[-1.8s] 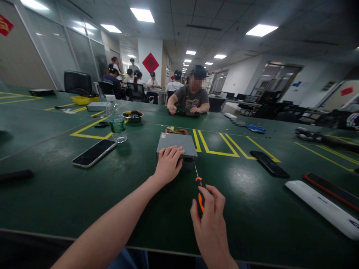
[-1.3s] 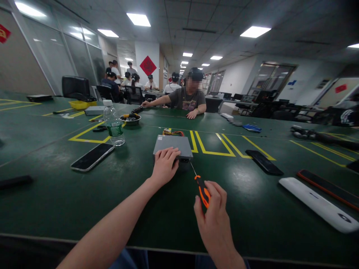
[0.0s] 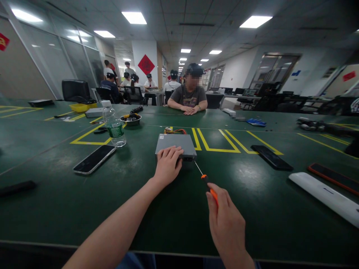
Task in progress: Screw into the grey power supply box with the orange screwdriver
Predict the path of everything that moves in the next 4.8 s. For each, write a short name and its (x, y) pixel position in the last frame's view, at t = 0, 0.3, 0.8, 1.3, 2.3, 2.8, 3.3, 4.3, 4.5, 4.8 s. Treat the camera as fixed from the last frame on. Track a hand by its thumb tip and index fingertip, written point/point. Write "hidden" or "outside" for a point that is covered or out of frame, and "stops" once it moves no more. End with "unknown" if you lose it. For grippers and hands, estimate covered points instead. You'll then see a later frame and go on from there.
orange and black screwdriver: (206, 182) (206, 182) (204, 183) (233, 175) (193, 177) stops
right hand: (208, 195)/(208, 185) (206, 196)/(206, 186) (205, 197)/(205, 185) (238, 189)/(233, 178) unknown

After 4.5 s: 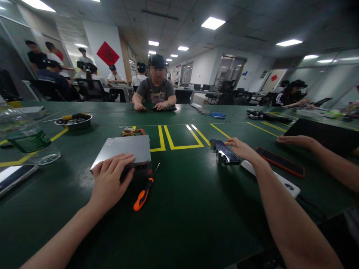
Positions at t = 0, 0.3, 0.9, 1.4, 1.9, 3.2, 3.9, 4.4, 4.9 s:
orange and black screwdriver: (146, 188) (146, 188) (146, 188) (146, 188) (146, 188) (147, 204) (139, 205) (138, 204) (133, 205)
left hand: (131, 170)/(134, 159) (131, 170)/(134, 159) (131, 170)/(133, 159) (131, 170)/(133, 159) (131, 170)/(133, 159) (126, 171)/(132, 161) (125, 172)/(131, 161) stops

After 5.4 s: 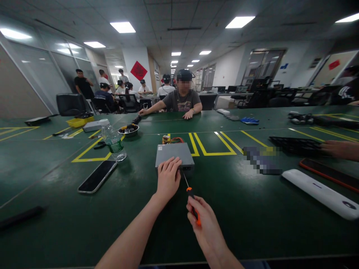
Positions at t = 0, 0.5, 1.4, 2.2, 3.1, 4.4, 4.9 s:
orange and black screwdriver: (191, 194) (192, 194) (196, 195) (197, 194) (196, 194) (210, 195) (210, 193)
right hand: (186, 197)/(190, 199) (191, 200)/(193, 199) (194, 204)/(195, 194) (194, 197)/(197, 196) (199, 192)/(193, 193) (210, 199)/(211, 193) (211, 200)/(209, 193)

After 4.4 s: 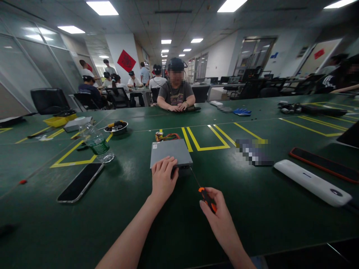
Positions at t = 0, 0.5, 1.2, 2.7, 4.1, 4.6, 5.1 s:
right hand: (204, 200)/(205, 193) (205, 201)/(203, 193) (207, 209)/(198, 194) (203, 203)/(208, 197) (210, 194)/(205, 201) (204, 202)/(209, 196) (207, 196)/(204, 200)

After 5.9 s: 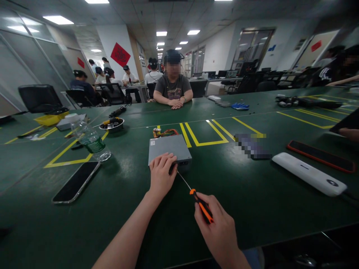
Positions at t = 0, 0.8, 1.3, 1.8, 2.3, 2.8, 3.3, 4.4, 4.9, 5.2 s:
orange and black screwdriver: (196, 196) (195, 190) (194, 191) (195, 190) (187, 192) (187, 191) (186, 191) (191, 188) stops
right hand: (200, 206)/(196, 196) (199, 197)/(196, 189) (199, 197)/(194, 190) (199, 197)/(195, 189) (197, 206)/(189, 192) (190, 205)/(187, 194) (190, 207)/(188, 196) (195, 210)/(187, 199) stops

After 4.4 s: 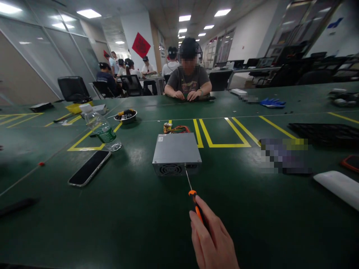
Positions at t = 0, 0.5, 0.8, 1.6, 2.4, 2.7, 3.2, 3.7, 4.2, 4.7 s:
orange and black screwdriver: (194, 199) (195, 199) (194, 201) (191, 203) (188, 204) (186, 206) (197, 203) (215, 207) (210, 205) (211, 204)
right hand: (196, 226)/(188, 213) (198, 226)/(189, 214) (196, 228)/(190, 214) (192, 228)/(191, 209) (187, 228)/(185, 209) (182, 225)/(187, 205) (212, 215)/(198, 200) (220, 228)/(217, 204) (213, 225)/(211, 202) (215, 223)/(209, 202)

